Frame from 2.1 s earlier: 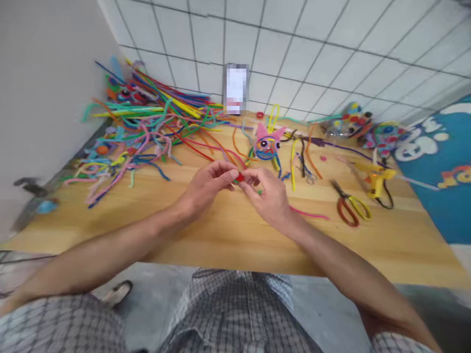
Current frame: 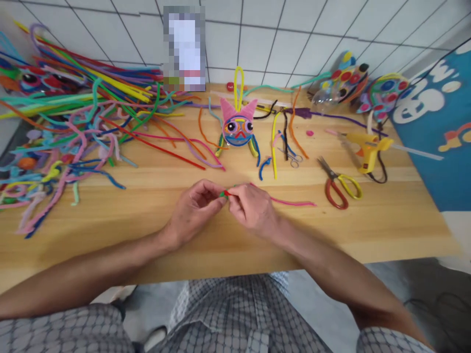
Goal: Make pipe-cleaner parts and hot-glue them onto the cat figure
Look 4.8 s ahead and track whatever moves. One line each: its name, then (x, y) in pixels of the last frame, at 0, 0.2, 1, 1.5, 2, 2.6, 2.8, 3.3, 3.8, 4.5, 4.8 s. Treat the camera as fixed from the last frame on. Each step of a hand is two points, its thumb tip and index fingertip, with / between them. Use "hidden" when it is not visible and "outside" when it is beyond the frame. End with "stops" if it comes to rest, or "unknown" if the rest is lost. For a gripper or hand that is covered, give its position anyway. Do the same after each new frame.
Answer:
short red pipe cleaner: (230, 194) (231, 187) (228, 191) (228, 192) (232, 190) (233, 192) (234, 190) (233, 195) (247, 177) (239, 174) (244, 170)
green button: (222, 195) (224, 184) (217, 195) (222, 194) (224, 190) (224, 195) (224, 192) (225, 197) (227, 195) (183, 171) (169, 164)
left hand: (229, 198)/(222, 193) (227, 189)/(222, 191) (226, 195)/(224, 197) (223, 196)/(222, 197) (225, 195)/(225, 193) (228, 198)/(226, 200) (230, 196)/(226, 196) (226, 200)/(227, 201) (227, 193)/(224, 197) (197, 151)/(191, 159) (250, 183)/(240, 183)
right hand: (231, 196)/(224, 197) (234, 189)/(222, 190) (231, 188)/(229, 190) (225, 193)/(232, 198) (232, 193)/(229, 192) (237, 194)/(235, 200) (236, 192)/(236, 197) (234, 197)/(231, 201) (246, 178)/(248, 182) (240, 177)/(243, 180) (245, 174)/(245, 176)

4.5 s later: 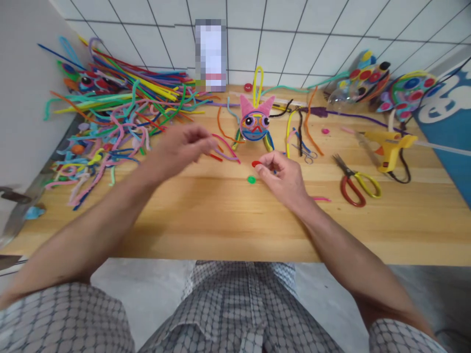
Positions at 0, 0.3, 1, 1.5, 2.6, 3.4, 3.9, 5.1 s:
short red pipe cleaner: (256, 164) (261, 158) (261, 168) (261, 173) (258, 175) (259, 171) (261, 169) (257, 176)
green button: (205, 160) (192, 154) stops
left hand: (220, 140)/(213, 148) (268, 169)/(257, 170) (261, 173)/(257, 179) (258, 172)/(255, 173) (255, 179)/(255, 175) (259, 163)/(251, 171) (259, 167)/(250, 174) (259, 185)/(254, 183)
right hand: (257, 166)/(259, 169) (263, 162)/(262, 164) (262, 171)/(261, 166) (263, 173)/(262, 163) (261, 173)/(258, 173) (260, 173)/(265, 173) (265, 170)/(265, 173) (261, 172)/(266, 180)

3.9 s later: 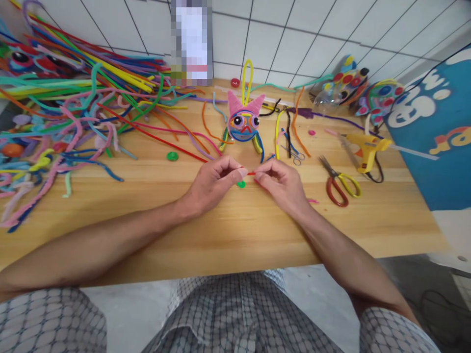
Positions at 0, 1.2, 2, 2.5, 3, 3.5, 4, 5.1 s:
short red pipe cleaner: (251, 174) (247, 181) (246, 175) (252, 183) (250, 179) (250, 176) (252, 173) (250, 167)
pink pipe cleaner: (311, 201) (311, 201) (311, 201) (311, 201) (311, 201) hidden hidden (309, 120)
left hand: (249, 173)/(240, 180) (249, 191)/(244, 189) (253, 184)/(244, 178) (248, 190)/(240, 193) (249, 185)/(243, 186) (247, 180)/(238, 185) (245, 176)/(238, 181) (243, 172)/(235, 176)
right hand: (255, 174)/(255, 177) (251, 177)/(256, 185) (252, 176)/(252, 181) (251, 182)/(253, 187) (254, 178)/(254, 183) (255, 182)/(248, 176) (264, 173)/(260, 169) (314, 128)/(314, 127)

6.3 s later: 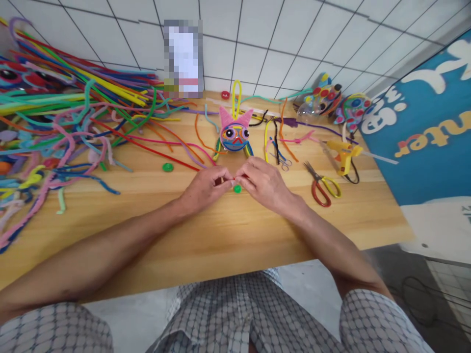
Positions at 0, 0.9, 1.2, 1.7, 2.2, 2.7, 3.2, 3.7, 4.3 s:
short red pipe cleaner: (234, 178) (244, 163) (258, 127) (257, 149) (254, 142) (255, 145) (256, 149) (254, 145) (254, 142)
left hand: (236, 182)/(231, 187) (241, 165)/(237, 170) (263, 123)/(248, 136) (257, 149)/(250, 152) (258, 133)/(248, 145) (254, 144)/(249, 147) (255, 151)/(253, 152) (253, 140)/(248, 148) (254, 143)/(249, 148)
right hand: (238, 175)/(239, 180) (249, 161)/(250, 169) (263, 132)/(263, 144) (261, 148)/(263, 157) (256, 144)/(258, 152) (258, 148)/(259, 155) (260, 154)/(263, 158) (257, 146)/(259, 154) (259, 146)/(260, 153)

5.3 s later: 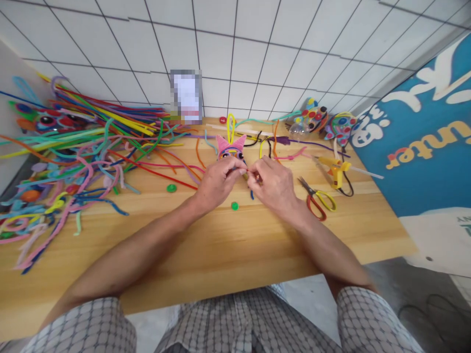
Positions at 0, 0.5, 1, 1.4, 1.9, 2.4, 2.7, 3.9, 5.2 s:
right hand: (252, 172)/(251, 178) (251, 171)/(251, 177) (248, 169)/(249, 175) (248, 169)/(248, 173) (252, 172)/(250, 177) (250, 171)/(250, 177) (248, 169)/(248, 174) (244, 170)/(243, 166) (242, 169)/(244, 164)

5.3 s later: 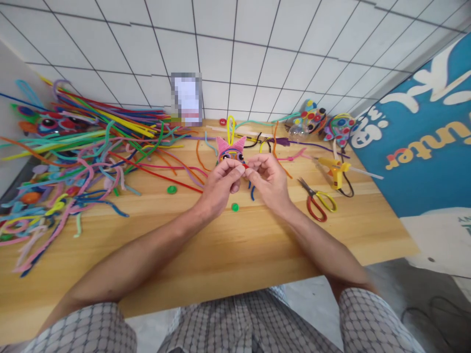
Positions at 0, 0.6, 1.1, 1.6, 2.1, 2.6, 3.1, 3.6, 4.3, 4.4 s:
short red pipe cleaner: (245, 167) (248, 175) (247, 172) (248, 172) (247, 172) (245, 172) (254, 173) (266, 217) (255, 210) (254, 205)
left hand: (247, 168)/(241, 170) (247, 176)/(244, 180) (248, 170)/(243, 175) (246, 172)/(243, 177) (244, 173)/(242, 179) (241, 176)/(240, 182) (258, 176)/(250, 179) (267, 225)/(255, 219) (258, 215)/(251, 212) (256, 211)/(249, 209)
right hand: (244, 168)/(247, 162) (251, 175)/(245, 171) (247, 171)/(247, 171) (250, 173)/(249, 167) (248, 175)/(246, 171) (248, 174)/(245, 173) (252, 169)/(255, 164) (272, 216)/(268, 205) (257, 210)/(256, 214) (256, 206)/(252, 205)

